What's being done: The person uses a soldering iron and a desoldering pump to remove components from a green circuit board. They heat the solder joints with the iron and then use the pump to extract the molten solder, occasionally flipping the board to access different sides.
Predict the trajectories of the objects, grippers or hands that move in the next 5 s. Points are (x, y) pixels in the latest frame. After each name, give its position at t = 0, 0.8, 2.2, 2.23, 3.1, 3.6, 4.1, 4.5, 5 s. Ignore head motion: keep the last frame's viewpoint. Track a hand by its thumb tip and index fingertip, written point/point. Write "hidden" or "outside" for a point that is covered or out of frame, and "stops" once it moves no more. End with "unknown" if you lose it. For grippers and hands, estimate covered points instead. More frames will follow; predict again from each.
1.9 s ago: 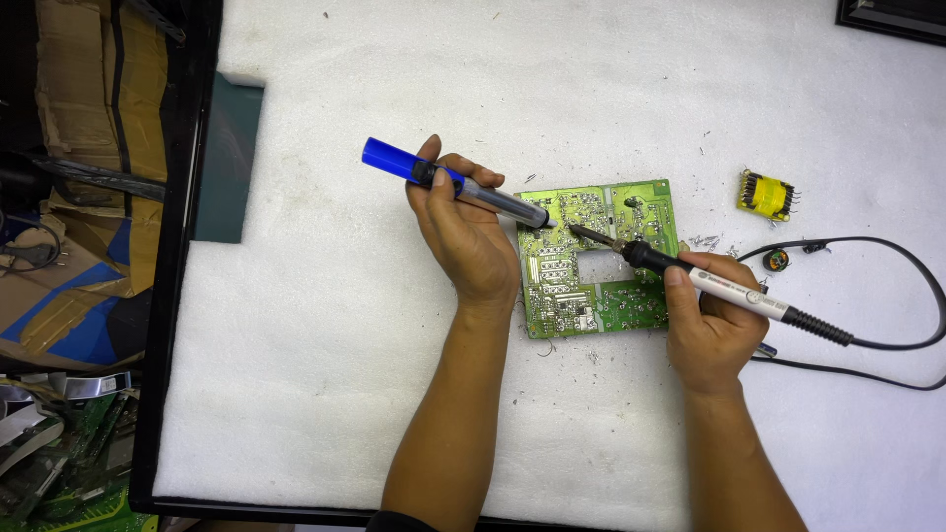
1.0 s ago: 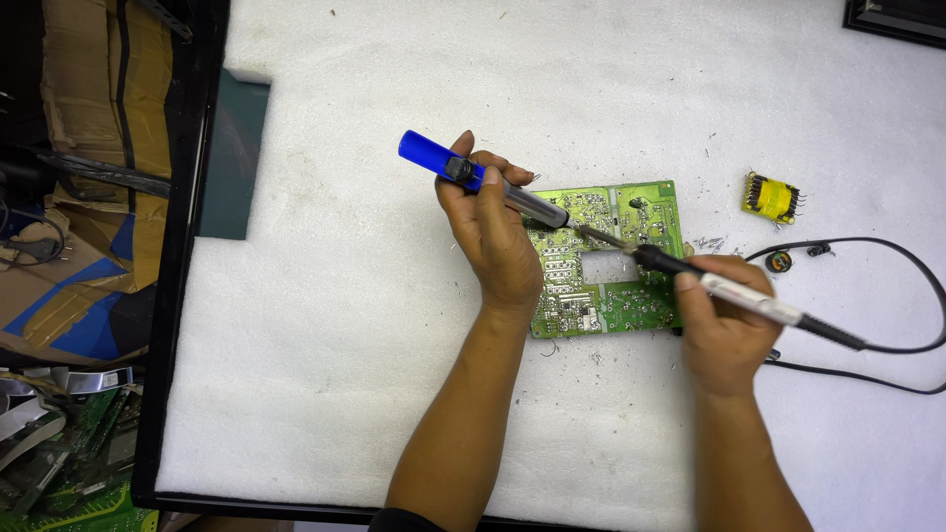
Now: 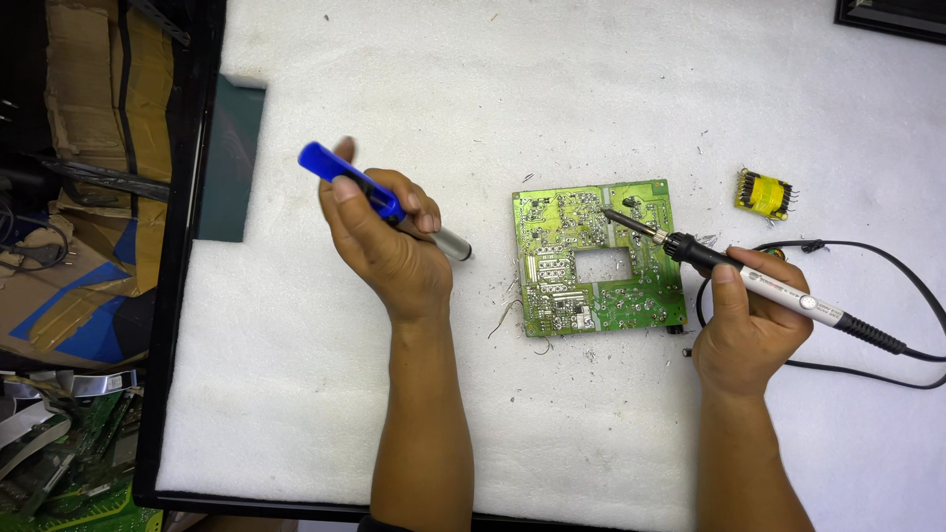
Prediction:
blue and silver desoldering pump: (387, 204) (447, 184) (473, 179) (475, 178) (382, 225) (380, 218) (417, 213) (429, 198) (442, 187)
white and black soldering iron: (749, 278) (706, 283) (697, 287) (700, 285) (827, 267) (862, 267) (862, 273) (821, 275) (764, 268)
left hand: (341, 182)/(356, 146) (429, 170)/(417, 136) (486, 174)/(454, 135) (488, 174)/(456, 135) (291, 243)/(400, 222) (335, 191)/(271, 159) (355, 184)/(375, 154) (430, 178)/(403, 140) (446, 174)/(415, 138)
right hand: (726, 264)/(740, 257) (675, 272)/(689, 258) (654, 274)/(664, 260) (660, 272)/(670, 258) (815, 256)/(818, 247) (860, 256)/(862, 248) (870, 265)/(866, 253) (808, 255)/(812, 246) (766, 258)/(759, 240)

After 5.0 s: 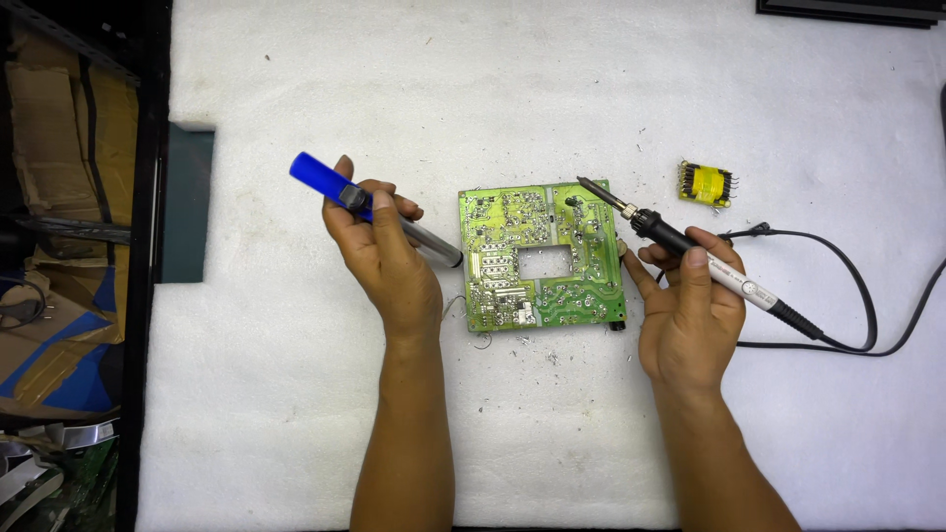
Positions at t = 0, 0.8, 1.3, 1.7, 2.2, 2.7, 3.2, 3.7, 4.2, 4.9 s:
blue and silver desoldering pump: (378, 211) (430, 218) (346, 232) (339, 232) (338, 231) (333, 233) stops
white and black soldering iron: (698, 257) (768, 246) (746, 245) (708, 248) (710, 244) (764, 243) (757, 248) (700, 258) (632, 284) (651, 291)
left hand: (379, 198)/(347, 167) (429, 200)/(388, 167) (343, 215)/(300, 189) (333, 212)/(300, 190) (334, 211)/(304, 189) (326, 211)/(297, 190) (323, 211)/(297, 191) (331, 211)/(307, 190) (320, 212)/(299, 187) (319, 213)/(301, 187)
right hand: (696, 248)/(691, 231) (750, 223)/(742, 231) (736, 227)/(724, 228) (697, 233)/(687, 233) (701, 226)/(690, 232) (753, 226)/(742, 236) (751, 230)/(740, 240) (698, 241)/(687, 247) (616, 280)/(623, 265) (626, 281)/(637, 272)

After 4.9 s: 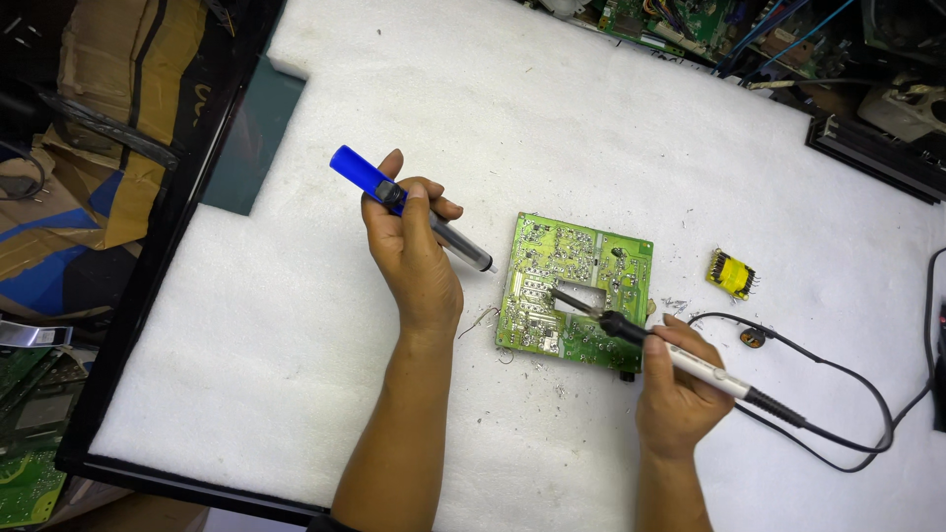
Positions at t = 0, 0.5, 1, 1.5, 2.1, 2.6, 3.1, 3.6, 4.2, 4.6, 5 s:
blue and silver desoldering pump: (412, 210) (416, 211) (417, 212) (418, 212) (431, 213) (423, 212) stops
white and black soldering iron: (674, 355) (631, 355) (660, 352) (646, 351) (649, 348) (689, 361) (678, 360) (652, 368) (709, 366) (711, 363) (701, 355)
left hand: (413, 190)/(397, 160) (418, 191)/(404, 162) (419, 193)/(405, 162) (421, 192)/(407, 161) (434, 195)/(422, 164) (426, 192)/(412, 163) stops
right hand: (652, 339)/(666, 333) (607, 342)/(619, 334) (637, 338)/(652, 332) (625, 336)/(635, 331) (628, 335)/(640, 329) (672, 342)/(672, 342) (658, 341)/(668, 339) (629, 349)/(634, 350) (691, 343)/(688, 345) (687, 339)/(689, 338) (685, 334)/(687, 333)

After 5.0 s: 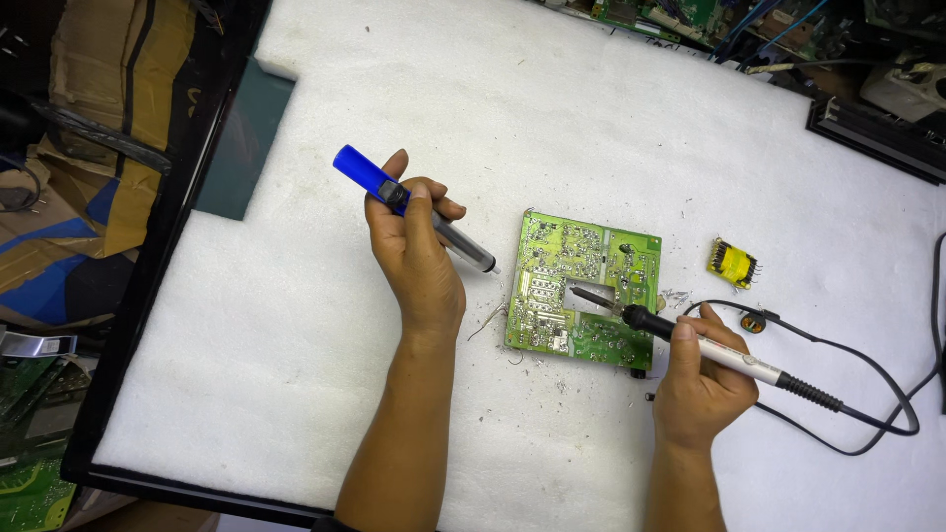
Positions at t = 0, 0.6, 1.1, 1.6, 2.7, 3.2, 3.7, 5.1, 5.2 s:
blue and silver desoldering pump: (414, 210) (489, 223) (552, 328) (572, 333) (605, 162) (602, 169) (591, 182) (452, 217) (466, 221)
white and black soldering iron: (702, 346) (667, 335) (846, 355) (904, 376) (912, 384) (911, 381) (873, 356) (731, 329) (730, 315)
green and tan circuit board with a rectangular cutout: (582, 290) (582, 290) (586, 290) (593, 288) (644, 198) (614, 244) (622, 248) (605, 233) (605, 233)
left hand: (417, 190)/(402, 160) (553, 236)/(487, 162) (602, 374)/(614, 281) (586, 345)/(637, 288) (625, 165)/(626, 180) (622, 184)/(619, 181) (621, 187)/(618, 168) (484, 188)/(476, 168) (495, 196)/(488, 174)
right hand: (686, 325)/(687, 324) (651, 321)/(656, 312) (850, 342)/(836, 338) (926, 367)/(902, 362) (937, 372)/(908, 363) (933, 369)/(906, 361) (889, 348)/(861, 332) (719, 320)/(739, 311) (722, 308)/(736, 305)

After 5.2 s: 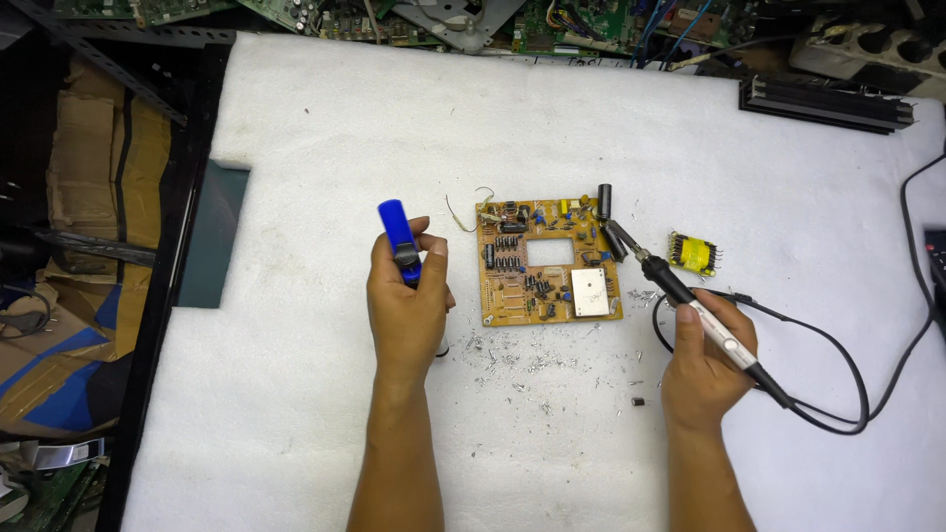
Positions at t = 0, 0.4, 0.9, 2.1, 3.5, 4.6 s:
blue and silver desoldering pump: (414, 275) (456, 287) (473, 279) (425, 278) (476, 309) (410, 256)
white and black soldering iron: (698, 312) (707, 298) (674, 274) (703, 290) (726, 314) (708, 321)
green and tan circuit board with a rectangular cutout: (548, 260) (553, 262) (561, 264) (530, 276) (576, 309) (556, 295)
left hand: (435, 247)/(427, 227) (483, 255)/(458, 237) (507, 249)/(496, 240) (450, 274)/(457, 250) (510, 306)/(491, 261) (419, 246)/(392, 216)
right hand: (688, 307)/(701, 301) (698, 302)/(710, 280) (645, 290)/(670, 252) (662, 302)/(703, 267) (721, 319)/(731, 292) (696, 305)/(693, 299)

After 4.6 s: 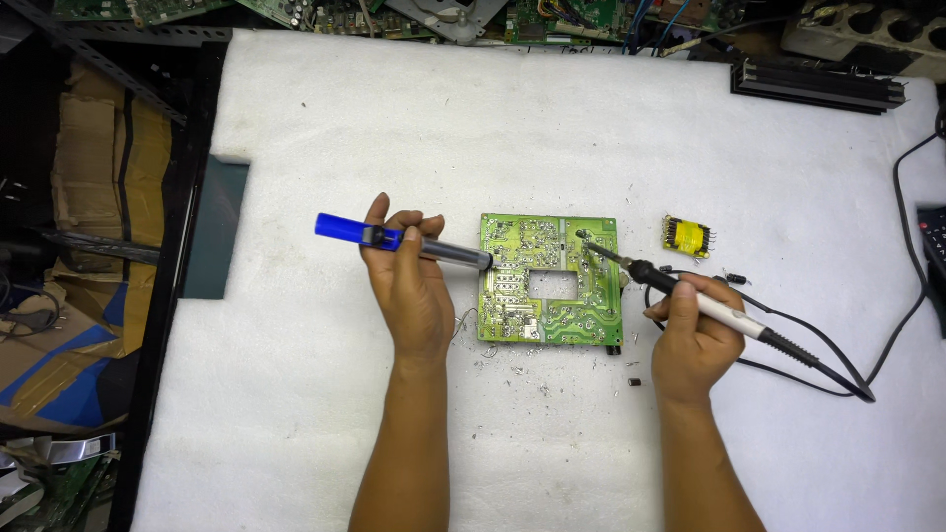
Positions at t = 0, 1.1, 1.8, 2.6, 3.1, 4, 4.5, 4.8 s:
blue and silver desoldering pump: (404, 242) (412, 245) (415, 245) (395, 246) (397, 246) (472, 257) stops
white and black soldering iron: (698, 300) (646, 299) (657, 303) (673, 309) (720, 312) (727, 313) (723, 313) (711, 316)
left hand: (412, 233)/(385, 204) (411, 234)/(388, 200) (414, 235)/(393, 201) (394, 234)/(371, 204) (392, 233)/(371, 204) (467, 243)/(460, 213) (482, 245)/(474, 213) (477, 241)/(469, 212)
right hand: (686, 285)/(683, 279) (631, 285)/(629, 279) (644, 294)/(639, 283) (663, 295)/(653, 291) (715, 294)/(704, 302) (713, 294)/(699, 306) (708, 296)/(694, 304) (698, 301)/(694, 307)

